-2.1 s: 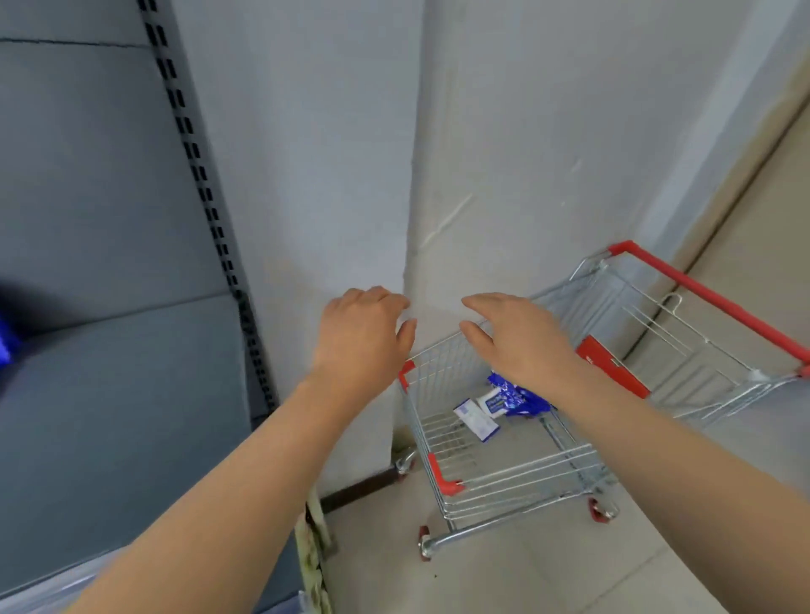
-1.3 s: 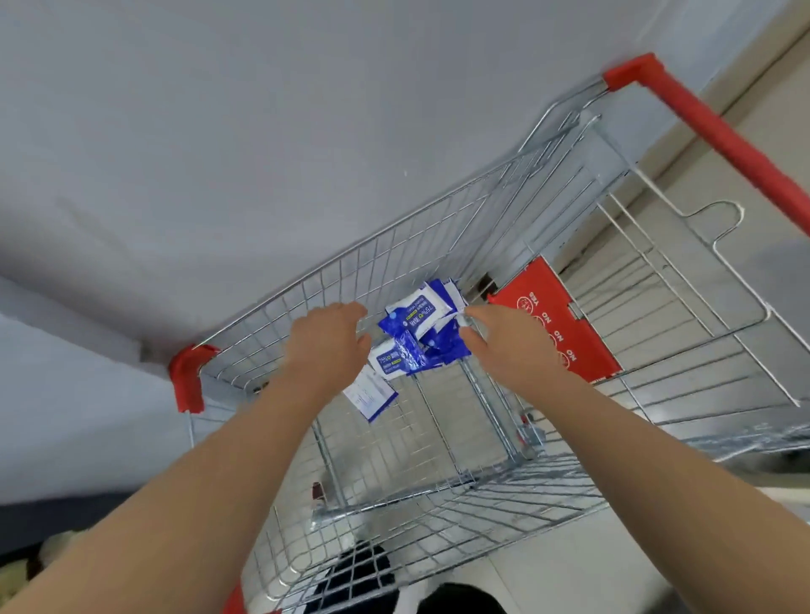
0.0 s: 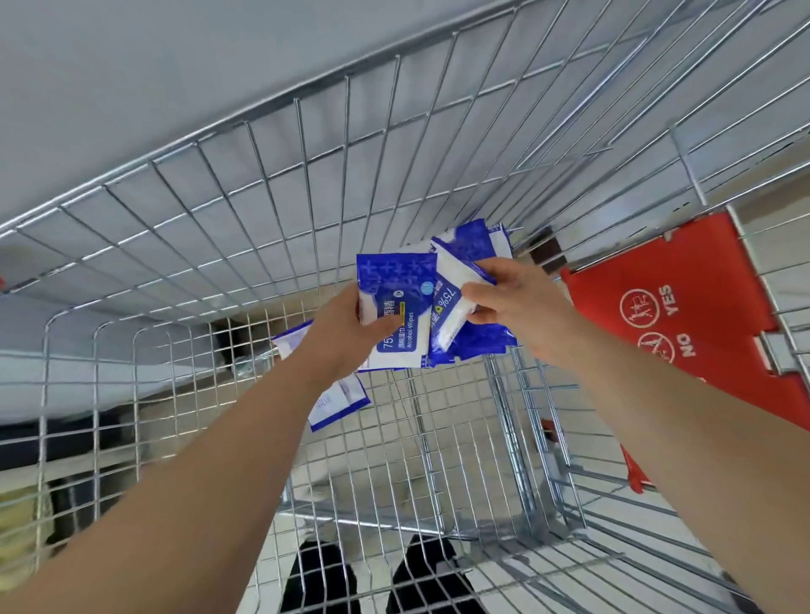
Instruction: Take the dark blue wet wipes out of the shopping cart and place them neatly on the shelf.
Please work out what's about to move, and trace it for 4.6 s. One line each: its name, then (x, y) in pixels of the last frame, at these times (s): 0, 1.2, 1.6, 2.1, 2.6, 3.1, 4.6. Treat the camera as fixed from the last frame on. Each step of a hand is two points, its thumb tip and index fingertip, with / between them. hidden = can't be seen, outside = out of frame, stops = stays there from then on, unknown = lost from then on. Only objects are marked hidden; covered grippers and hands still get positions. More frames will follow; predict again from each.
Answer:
dark blue wet wipes pack: (395, 308) (377, 426) (377, 426) (377, 426) (377, 426) hidden hidden
dark blue wet wipes pack: (453, 297) (424, 421) (424, 421) (424, 421) (424, 421) hidden hidden
dark blue wet wipes pack: hidden (435, 271) (429, 284) (372, 323) (357, 427) (382, 429) hidden
dark blue wet wipes pack: hidden hidden hidden (454, 271) (470, 393) (448, 422) hidden
dark blue wipes pack with white back: (329, 390) (327, 360) (328, 370) stops
left hand: (402, 314)/(386, 299) (332, 359)/(297, 337) (406, 294)/(375, 277) (363, 327)/(345, 317) (334, 415)/(340, 399) (384, 429)/(357, 398) unknown
right hand: (464, 294)/(456, 281) (454, 313)/(462, 297) (444, 301)/(460, 296) (464, 280)/(494, 229) (483, 398)/(488, 365) (453, 419)/(456, 406) unknown

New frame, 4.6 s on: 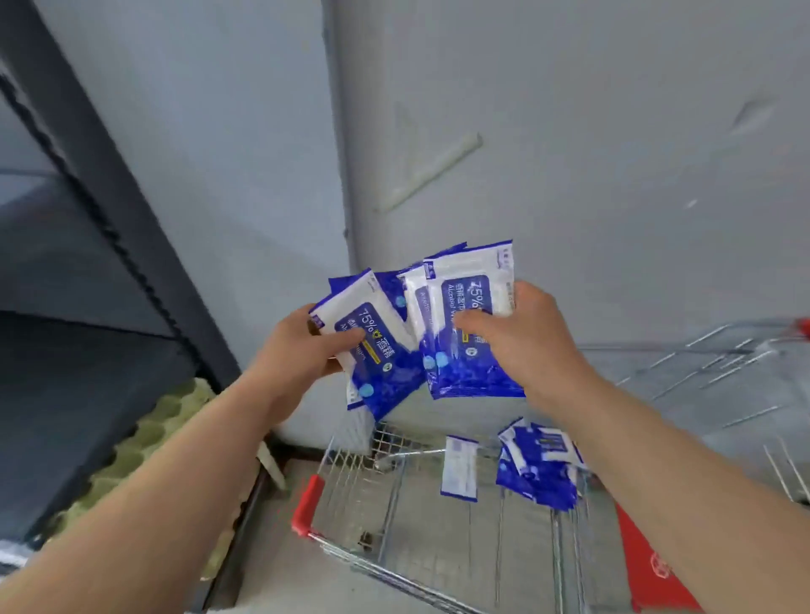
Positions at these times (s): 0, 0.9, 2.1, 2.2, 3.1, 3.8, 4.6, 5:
dark blue wet wipes pack: (424, 304) outside outside outside outside outside hidden hidden
dark blue wet wipes pack: (371, 344) outside outside outside outside outside outside outside
dark blue wet wipes pack: (471, 322) outside outside outside outside outside outside outside
left hand: (363, 334)/(355, 316) outside outside outside outside outside outside outside
right hand: (459, 320)/(462, 310) outside outside outside outside outside outside outside

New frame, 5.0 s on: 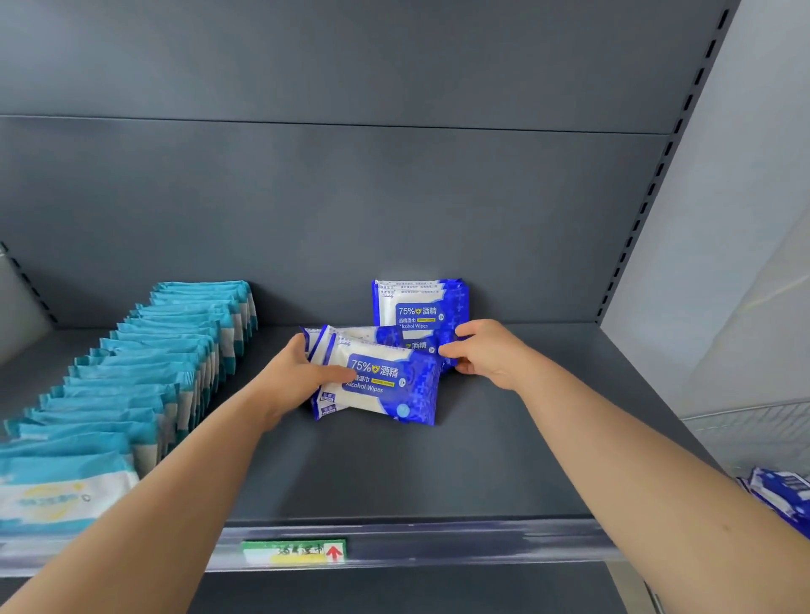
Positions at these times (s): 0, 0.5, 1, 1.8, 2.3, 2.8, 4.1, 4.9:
dark blue wet wipes pack: (348, 348) (394, 316) (415, 327) (419, 330) (422, 330) (426, 331) hidden hidden
dark blue wet wipes pack: (380, 376) (420, 352) (419, 343) (418, 349) (424, 345) (428, 364) hidden hidden
bunch of dark blue wet wipes packs: hidden hidden hidden hidden hidden hidden outside (793, 483)
left hand: (357, 376)/(336, 353) (395, 351)/(379, 317) (396, 353)/(353, 282) (407, 359)/(389, 295) (410, 365)/(388, 317) (412, 344)/(389, 301) outside (787, 487)/(762, 480)
right hand: (444, 356)/(457, 344) (475, 323)/(455, 305) (445, 358)/(464, 309) (446, 361)/(458, 307) (454, 358)/(464, 314) (495, 360)/(508, 322) outside outside/(807, 485)

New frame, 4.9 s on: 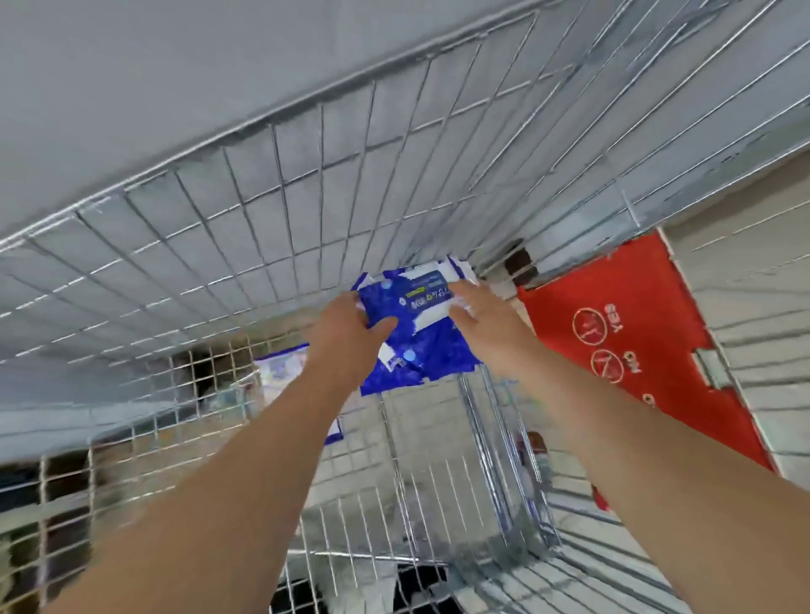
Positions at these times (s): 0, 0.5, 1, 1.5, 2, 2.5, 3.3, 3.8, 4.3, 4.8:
bunch of dark blue wet wipes packs: (415, 297) (381, 300) (384, 305) (323, 367) (221, 439) (193, 440) (183, 433) (149, 441) hidden hidden
dark blue wet wipes pack: hidden hidden hidden (388, 337) (341, 370) (318, 379) (281, 377) (268, 404) hidden hidden
dark blue wipes pack with white back: (291, 382) (291, 382) (291, 382) (291, 382) (291, 382) (291, 382) (265, 393) (293, 374) hidden hidden
left hand: (393, 318)/(366, 304) (374, 318)/(351, 307) (381, 322)/(360, 307) (304, 385)/(292, 350) (195, 438)/(188, 421) (185, 442)/(150, 412) (184, 430)/(164, 418) (161, 455)/(134, 427) unknown
right hand: (453, 307)/(448, 287) (457, 302)/(438, 276) (458, 295)/(451, 282) (421, 334)/(420, 316) (354, 385)/(358, 389) (320, 401)/(327, 390) (257, 423)/(300, 369) (288, 410)/(291, 414) unknown

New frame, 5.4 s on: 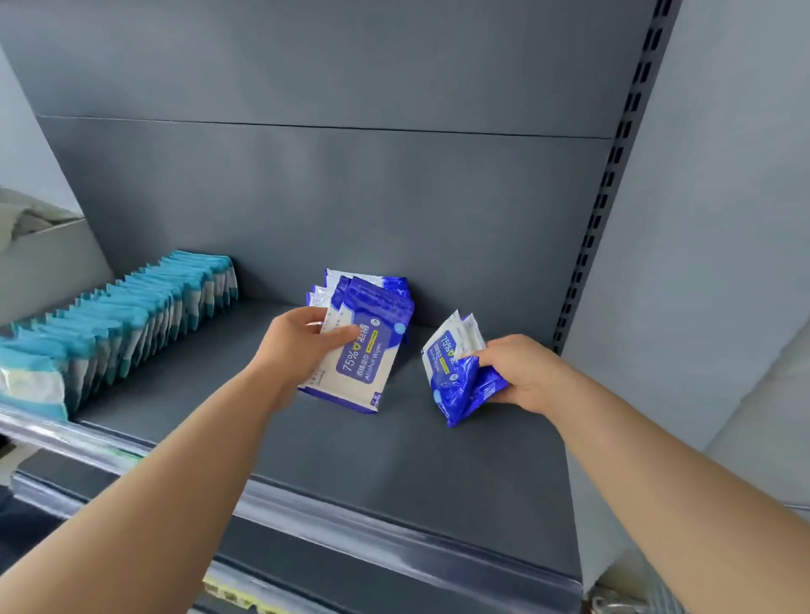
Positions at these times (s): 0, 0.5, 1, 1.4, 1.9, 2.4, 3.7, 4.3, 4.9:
bunch of dark blue wet wipes packs: (358, 344) (340, 350) (314, 384) (314, 381) (306, 344) (315, 339) (287, 341) (313, 327) (320, 321)
dark blue wet wipes pack: (453, 368) (406, 357) (406, 357) (406, 357) (406, 357) (427, 365) (319, 352) (308, 357) (294, 371)
dark blue wipes pack with white back: (478, 367) (457, 383) (457, 383) (457, 383) (457, 383) (437, 356) hidden hidden hidden
left hand: (363, 330)/(350, 322) (360, 345)/(360, 327) (309, 356)/(316, 346) (301, 347)/(298, 350) (303, 348)/(289, 313) (311, 337)/(289, 294) (306, 351)/(293, 333) (305, 352)/(313, 323) (311, 355)/(322, 297)
right hand: (471, 371)/(462, 367) (379, 351)/(392, 334) (374, 397)/(393, 377) (371, 387)/(389, 384) (360, 352)/(371, 348) (435, 366)/(475, 351) (373, 354)/(361, 337) (350, 338)/(371, 338) (371, 291)/(406, 296)

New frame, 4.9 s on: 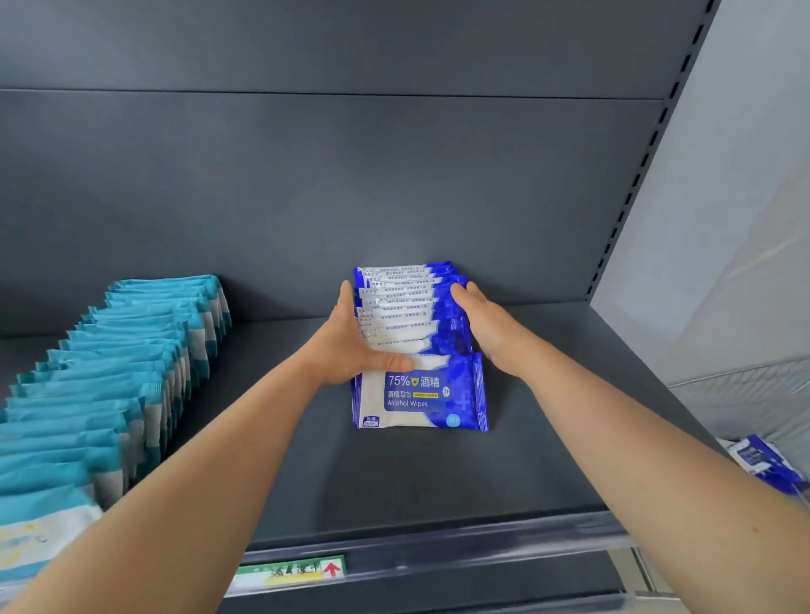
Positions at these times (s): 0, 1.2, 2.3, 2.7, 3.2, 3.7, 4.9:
dark blue wet wipes pack: (420, 392) (412, 363) (414, 390) hidden hidden hidden hidden
dark blue wet wipes pack: hidden hidden hidden hidden (754, 454) (754, 454) (724, 457)
left hand: (413, 369)/(375, 301) (410, 376)/(357, 312) (556, 359)/(536, 335) outside outside (761, 442)/(747, 436) (726, 459)/(711, 453)
right hand: (444, 283)/(457, 281) (449, 360)/(445, 309) (604, 367)/(600, 340) outside outside outside/(805, 444) (776, 462)/(758, 452)

